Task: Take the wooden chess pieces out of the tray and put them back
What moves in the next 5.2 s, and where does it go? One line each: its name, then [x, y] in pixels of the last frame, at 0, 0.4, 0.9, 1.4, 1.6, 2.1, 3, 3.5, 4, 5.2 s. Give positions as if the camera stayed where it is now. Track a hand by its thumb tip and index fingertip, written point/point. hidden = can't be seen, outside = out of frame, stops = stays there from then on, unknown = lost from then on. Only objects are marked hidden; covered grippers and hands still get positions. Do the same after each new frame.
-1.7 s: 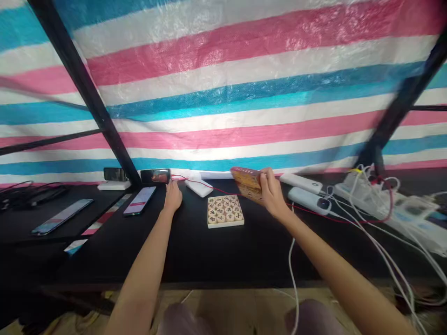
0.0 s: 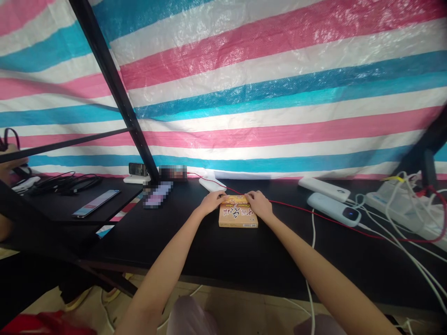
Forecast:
yellow printed chess box lid: [237, 210] [238, 211] [238, 211] [238, 211] [238, 211] [238, 210] [245, 202] [265, 179] [281, 189] [282, 189]
left hand: [228, 196]/[227, 200] [219, 191]/[218, 200] [221, 193]/[218, 203] [223, 192]/[221, 200] [226, 194]/[222, 203] [224, 192]/[224, 200] [221, 186]/[224, 186] [221, 191]/[224, 191] [223, 193]/[227, 193] [223, 197]/[229, 197]
right hand: [247, 194]/[246, 197] [256, 192]/[255, 196] [255, 195]/[255, 196] [253, 195]/[255, 199] [251, 195]/[253, 200] [251, 194]/[252, 198] [266, 183]/[256, 178] [277, 185]/[273, 183] [262, 194]/[256, 193] [247, 200]/[249, 199]

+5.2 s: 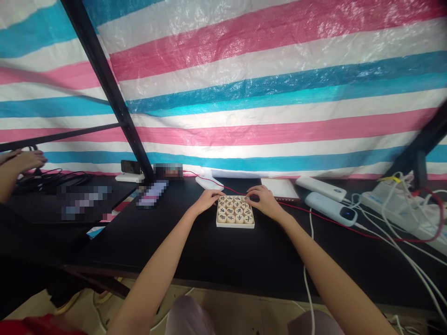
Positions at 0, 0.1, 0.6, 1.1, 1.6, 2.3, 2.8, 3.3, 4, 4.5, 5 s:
white square chess tray: [235, 211] [235, 212] [236, 212] [234, 212] [235, 217] [233, 218] [231, 220] [231, 220] [230, 220] [231, 221] [231, 226]
round wooden chess piece: [244, 198] [244, 198] [246, 198] [246, 198] [248, 195] [253, 202] [256, 208] [256, 208] [256, 208] [256, 208] hidden
round wooden chess piece: hidden hidden hidden hidden hidden [245, 205] [250, 203] [264, 206] [263, 206] [263, 206] hidden
round wooden chess piece: hidden hidden hidden hidden hidden hidden hidden hidden [259, 193] [271, 205] [271, 205]
left hand: [220, 197]/[226, 196] [221, 197]/[226, 196] [221, 197]/[226, 197] [222, 198]/[227, 197] [222, 201]/[226, 199] [220, 204]/[224, 201] stops
right hand: [245, 200]/[247, 199] [245, 201]/[247, 199] [246, 199]/[247, 196] [244, 202]/[244, 199] [248, 194]/[248, 189] [242, 212]/[244, 210] [250, 203]/[251, 201] [258, 202]/[260, 203] [258, 196]/[258, 194] [255, 192]/[251, 188] [232, 211]/[231, 207]

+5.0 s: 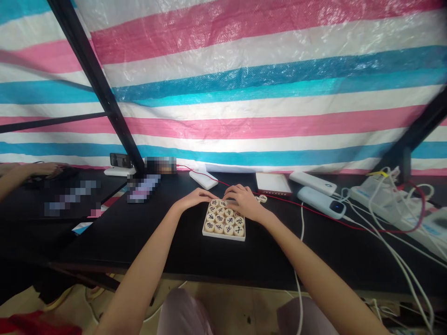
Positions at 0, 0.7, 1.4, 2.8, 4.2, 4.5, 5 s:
round wooden chess piece: hidden hidden [230, 197] [260, 200] stops
round wooden chess piece: hidden hidden hidden [229, 211] [251, 208] stops
round wooden chess piece: hidden hidden hidden hidden hidden [238, 220] [263, 214]
right hand: [226, 205]/[224, 201] [232, 198]/[224, 192] [229, 199]/[227, 196] [234, 215]/[224, 214] [253, 214]/[246, 205] [235, 224]/[230, 220] [268, 219]/[266, 216]

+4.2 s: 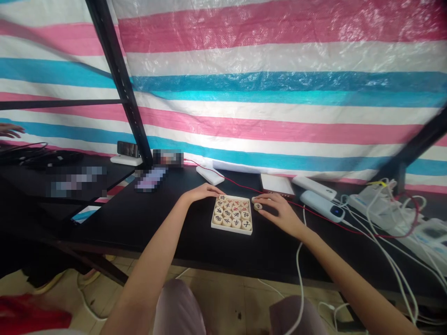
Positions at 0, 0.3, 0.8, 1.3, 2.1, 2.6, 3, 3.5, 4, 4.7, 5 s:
round wooden chess piece: hidden [245, 215] [268, 212] [264, 204] stops
round wooden chess piece: hidden hidden hidden hidden [236, 213] [274, 210] [273, 209] [272, 207] stops
round wooden chess piece: hidden hidden hidden hidden hidden [246, 226] [246, 226] [267, 207] [277, 205] stops
round wooden chess piece: hidden hidden hidden hidden hidden hidden hidden hidden hidden [235, 222] [259, 210]
right hand: [260, 211]/[253, 202] [243, 218]/[238, 215] [273, 216]/[271, 214] [271, 213]/[265, 203] [236, 217]/[233, 215] [277, 211]/[277, 214] [258, 218]/[249, 210] [269, 209]/[265, 201] [282, 210]/[278, 206] [237, 225]/[233, 223] [262, 213]/[260, 210]

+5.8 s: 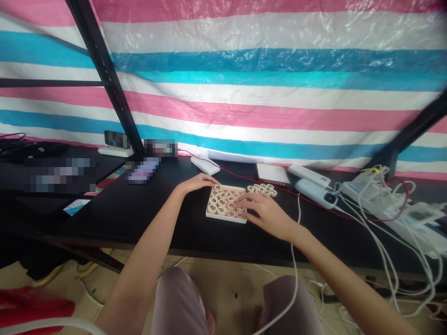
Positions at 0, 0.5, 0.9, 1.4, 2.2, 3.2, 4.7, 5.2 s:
round wooden chess piece: hidden [228, 205] [249, 198] [262, 200] hidden [262, 199] stops
round wooden chess piece: hidden hidden hidden hidden [222, 202] [270, 198] stops
right hand: [243, 212]/[233, 208] [228, 214]/[227, 214] [250, 202]/[248, 197] [267, 202]/[263, 202] [222, 208]/[227, 207] [273, 197]/[270, 199] [286, 198]/[277, 196] [212, 211]/[208, 211]

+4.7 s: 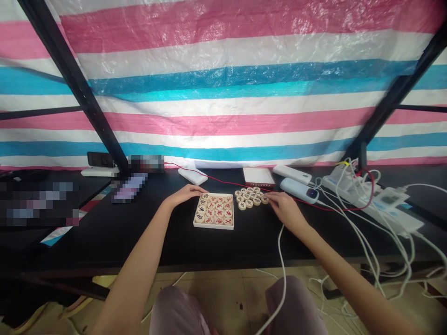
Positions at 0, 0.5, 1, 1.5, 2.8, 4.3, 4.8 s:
round wooden chess piece: [200, 218] [200, 217] [216, 218] [248, 215] [245, 212] stops
round wooden chess piece: [201, 208] [201, 208] [201, 208] [201, 208] [257, 211] [251, 210] [251, 210]
right hand: [271, 200]/[263, 198] [199, 222]/[196, 222] [214, 219]/[211, 216] [249, 217]/[250, 219] [258, 213]/[256, 212] [263, 212]/[261, 211] [259, 212]/[257, 209]

